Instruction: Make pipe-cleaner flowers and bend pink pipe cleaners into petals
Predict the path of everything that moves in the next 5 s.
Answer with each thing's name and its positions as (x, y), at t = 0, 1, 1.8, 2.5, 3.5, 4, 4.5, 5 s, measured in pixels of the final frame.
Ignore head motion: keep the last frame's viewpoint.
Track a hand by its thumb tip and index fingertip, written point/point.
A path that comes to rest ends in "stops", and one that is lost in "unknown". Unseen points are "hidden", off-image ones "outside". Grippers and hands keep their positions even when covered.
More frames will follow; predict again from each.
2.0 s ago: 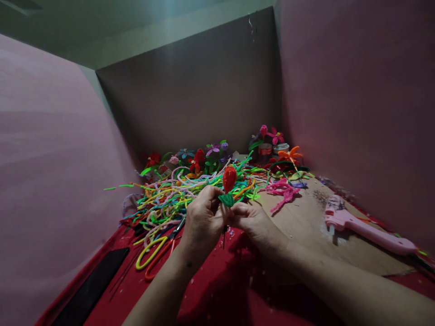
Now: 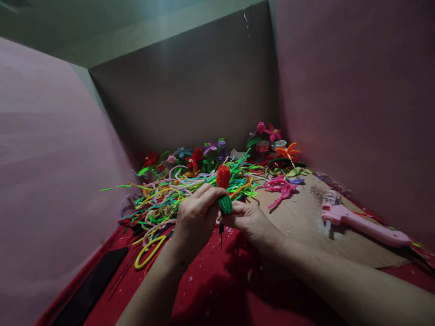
red pipe-cleaner tulip with green leaf: (224, 188) (224, 178) (225, 181) (226, 181) (239, 181) (240, 183) (240, 182) (237, 176)
left hand: (218, 200)/(229, 200) (224, 196)/(230, 195) (233, 205)/(238, 198) (235, 205)/(244, 190) (222, 201)/(220, 200) (229, 213)/(231, 215) (226, 213)/(231, 214) (228, 205)/(227, 214)
right hand: (224, 221)/(223, 226) (223, 221)/(219, 224) (221, 219)/(220, 226) (221, 218)/(220, 225) (231, 203)/(232, 209) (232, 204)/(229, 210) (230, 205)/(228, 208) (230, 205)/(233, 212)

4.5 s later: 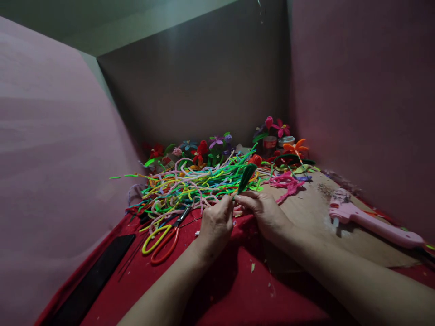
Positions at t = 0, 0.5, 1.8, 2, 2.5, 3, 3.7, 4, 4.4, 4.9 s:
red pipe-cleaner tulip with green leaf: (247, 176) (245, 169) (247, 171) (248, 170) (242, 168) (244, 169) (241, 170) (245, 171) (242, 172) (243, 174)
left hand: (231, 205)/(237, 207) (234, 197)/(233, 206) (236, 201)/(235, 209) (237, 199)/(234, 206) (234, 201)/(237, 205) (239, 199)/(242, 202) (234, 199)/(234, 206) (233, 197)/(232, 206) (233, 200)/(236, 208) (241, 208)/(239, 204)

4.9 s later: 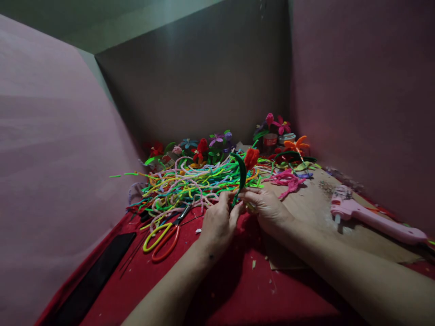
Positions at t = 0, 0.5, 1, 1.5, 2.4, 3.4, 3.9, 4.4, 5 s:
left hand: (242, 205)/(239, 201) (233, 203)/(235, 204) (234, 199)/(234, 207) (233, 198)/(236, 206) (234, 200)/(235, 210) (236, 199)/(241, 207) (236, 204)/(236, 199) (235, 203)/(237, 197) (235, 202)/(234, 200)

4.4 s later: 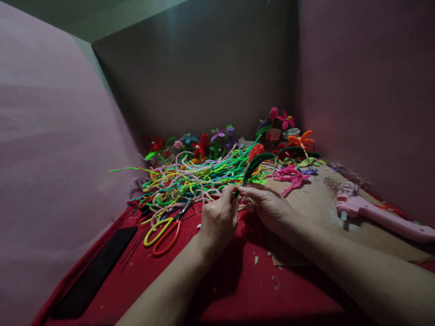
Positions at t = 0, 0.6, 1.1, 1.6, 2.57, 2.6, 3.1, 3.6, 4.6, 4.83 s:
left hand: (237, 199)/(239, 192) (237, 197)/(236, 195) (240, 193)/(236, 197) (235, 193)/(234, 199) (236, 199)/(233, 201) (235, 200)/(234, 201) (242, 198)/(242, 207) (236, 200)/(236, 204) (235, 193)/(235, 200) (235, 194)/(239, 199)

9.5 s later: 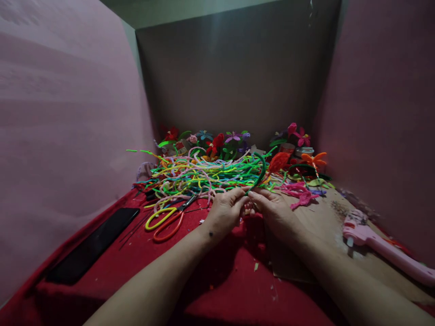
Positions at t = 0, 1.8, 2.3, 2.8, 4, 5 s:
left hand: (249, 197)/(254, 205) (248, 197)/(248, 201) (250, 198)/(253, 200) (250, 202)/(245, 201) (253, 201)/(248, 212) (249, 200)/(249, 205)
right hand: (250, 194)/(243, 193) (254, 191)/(246, 197) (253, 193)/(248, 192) (252, 195)/(248, 197) (250, 196)/(251, 200) unknown

